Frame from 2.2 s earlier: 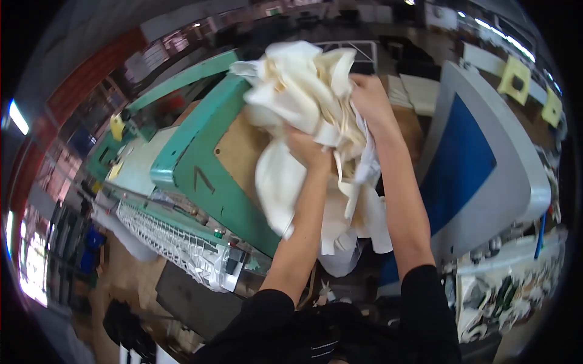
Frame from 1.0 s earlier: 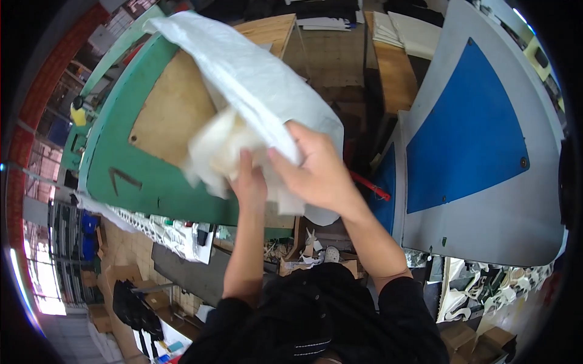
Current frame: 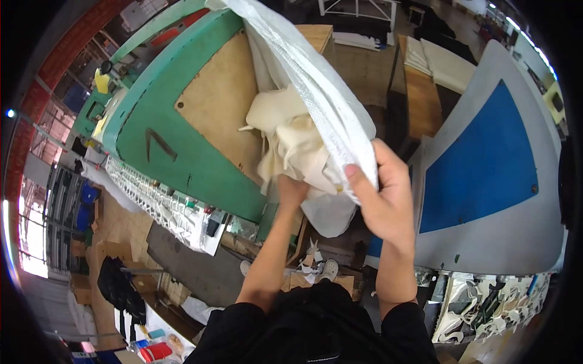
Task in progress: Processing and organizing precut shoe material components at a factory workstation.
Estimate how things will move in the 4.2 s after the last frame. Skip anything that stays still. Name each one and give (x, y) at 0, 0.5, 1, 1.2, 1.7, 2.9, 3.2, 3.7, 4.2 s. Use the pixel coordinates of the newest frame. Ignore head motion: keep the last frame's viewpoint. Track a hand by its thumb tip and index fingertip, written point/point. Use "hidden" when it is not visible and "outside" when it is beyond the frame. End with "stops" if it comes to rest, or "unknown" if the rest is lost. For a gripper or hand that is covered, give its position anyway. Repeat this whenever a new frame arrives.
bundle of cream fabric scraps: (291, 141) (270, 158) hidden hidden hidden hidden hidden hidden hidden
white woven sack: (328, 114) (299, 112) (375, 151) (288, 188) (284, 155) (283, 131) (321, 169) (321, 266) (342, 261)
left hand: (294, 176)/(274, 166) (298, 108)/(300, 98) (303, 208)/(289, 158) (286, 193)/(279, 169) (296, 217)/(283, 199) (218, 204)/(213, 189) (260, 257)/(259, 234) (305, 266)/(299, 239) (329, 306)/(330, 303)
right hand: (333, 170)/(335, 169) (292, 193)/(303, 189) (391, 84)/(351, 37) (250, 138)/(259, 92) (277, 201)/(279, 200) (325, 185)/(326, 184) (324, 231)/(330, 222) (335, 337)/(338, 339) (344, 302)/(367, 290)

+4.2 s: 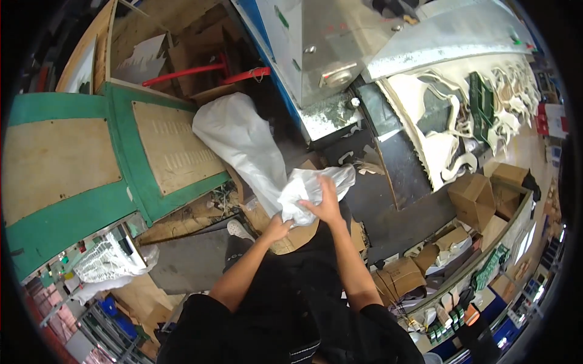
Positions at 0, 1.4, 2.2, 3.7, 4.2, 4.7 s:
white woven sack: (260, 164) (55, 196) hidden (46, 140) (129, 89) (142, 146)

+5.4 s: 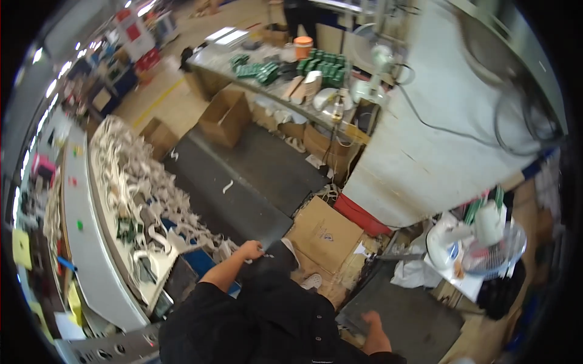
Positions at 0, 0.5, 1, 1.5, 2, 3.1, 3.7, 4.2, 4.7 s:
green metal cutting die: (128, 229) (128, 229) (128, 229) (128, 229) (126, 232) (127, 280) stops
glossy cream sheet with cutouts: (137, 196) (137, 196) (137, 196) (124, 201) (131, 216) (121, 237) stops
sliding press cutting table: (155, 227) (155, 227) (155, 227) (146, 213) (149, 212) (128, 224) stops
left hand: (265, 252)/(262, 248) (236, 231)/(236, 233) (140, 199)/(130, 203) (138, 207)/(143, 213) (136, 221)/(129, 239) (143, 284)/(140, 297) (154, 282)/(149, 290) (157, 281)/(153, 293) (173, 306)/(180, 318)
right hand: (361, 313)/(366, 315) (342, 243)/(340, 240) (249, 146)/(250, 143) (136, 185)/(128, 190) (138, 191)/(134, 186) (139, 258)/(129, 265) (136, 267)/(129, 274) (139, 265)/(132, 271) (115, 216)/(110, 210)

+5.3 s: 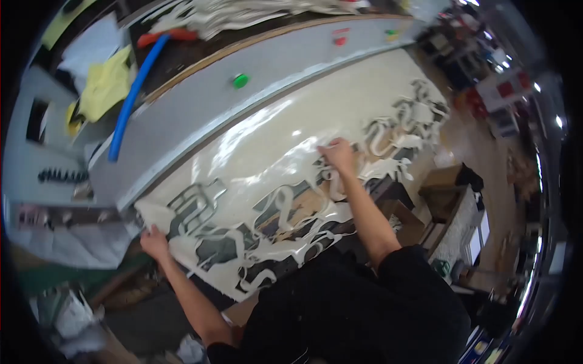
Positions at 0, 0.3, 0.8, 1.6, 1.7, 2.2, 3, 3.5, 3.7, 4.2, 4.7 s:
green metal cutting die: (196, 206) (196, 206) (196, 205) (195, 203) (195, 202) (198, 202) (200, 201) (195, 199) (184, 184) hidden hidden
glossy cream sheet with cutouts: (305, 168) (278, 176) (274, 170) (274, 170) (274, 170) (274, 170) (274, 170) (282, 172) (284, 159) (286, 137) (296, 139)
sliding press cutting table: (305, 207) (305, 207) (305, 207) (305, 207) (305, 207) (305, 207) (305, 207) (300, 207) (291, 194) (277, 160) (283, 161)
left hand: (155, 226)/(152, 231) (171, 228)/(163, 226) (198, 234)/(188, 230) (199, 230)/(189, 224) (199, 229)/(190, 224) (200, 230)/(189, 226) (199, 231)/(189, 226) (193, 230)/(183, 224) (238, 233)/(226, 224) (274, 223)/(264, 211) (272, 228)/(264, 216)
right hand: (319, 146)/(332, 145) (299, 157)/(308, 148) (228, 193)/(224, 173) (229, 191)/(226, 172) (230, 191)/(226, 171) (231, 191)/(226, 171) (231, 191)/(226, 171) (223, 188)/(219, 167) (223, 161)/(223, 146) (257, 169)/(260, 161) (286, 217)/(281, 201)

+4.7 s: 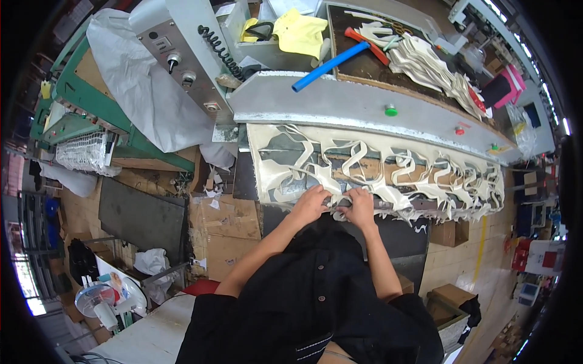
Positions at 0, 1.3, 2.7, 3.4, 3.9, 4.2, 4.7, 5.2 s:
green metal cutting die: hidden (295, 156) (337, 173) (336, 177) (335, 175) (335, 175) (335, 147) hidden
glossy cream sheet with cutouts: (378, 166) (368, 184) (368, 184) (368, 184) (368, 184) (368, 184) (372, 175) (383, 164)
sliding press cutting table: (364, 171) (353, 219) (353, 219) (353, 219) (353, 219) (353, 219) (358, 193) (371, 161)
left hand: (327, 209)/(329, 196) (299, 167)/(298, 145) (310, 180)/(304, 174) (312, 190)/(304, 178) (312, 191)/(305, 178) (311, 191)/(304, 178) (328, 231)/(322, 220) (328, 196)/(324, 185)
right hand: (340, 209)/(346, 196) (305, 164)/(302, 146) (345, 191)/(349, 178) (351, 197)/(352, 181) (355, 199)/(351, 187) (355, 199)/(351, 188) (355, 171)/(362, 155) (359, 126)/(364, 129)

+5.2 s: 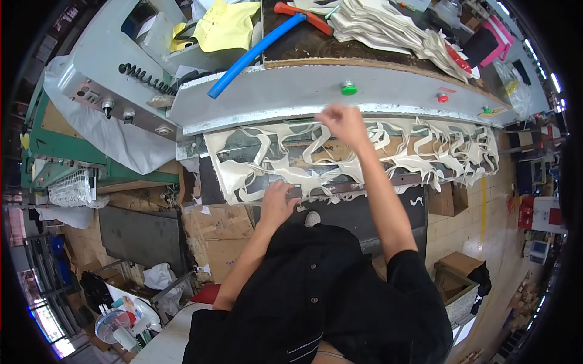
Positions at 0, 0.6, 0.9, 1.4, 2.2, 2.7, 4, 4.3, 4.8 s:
green metal cutting die: hidden hidden hidden (302, 137) (277, 157) (308, 198) (321, 251) (322, 247) (326, 249)
glossy cream sheet with cutouts: (360, 150) (362, 152) (358, 151) (362, 163) stops
sliding press cutting table: (342, 152) (349, 155) (346, 152) (351, 191) stops
left hand: (299, 198)/(293, 187) (297, 197)/(291, 186) (297, 193)/(290, 182) (313, 164)/(308, 157) (280, 175)/(270, 157) (291, 213)/(291, 193) (302, 237)/(314, 228) (301, 242)/(315, 233) (305, 244)/(318, 235)
right hand: (319, 116)/(327, 117) (328, 197)/(336, 182) (328, 191)/(335, 178) (337, 158)/(336, 154) (327, 177)/(328, 168) (307, 222)/(314, 195) (323, 241)/(328, 237) (325, 248)/(329, 235) (334, 244)/(335, 242)

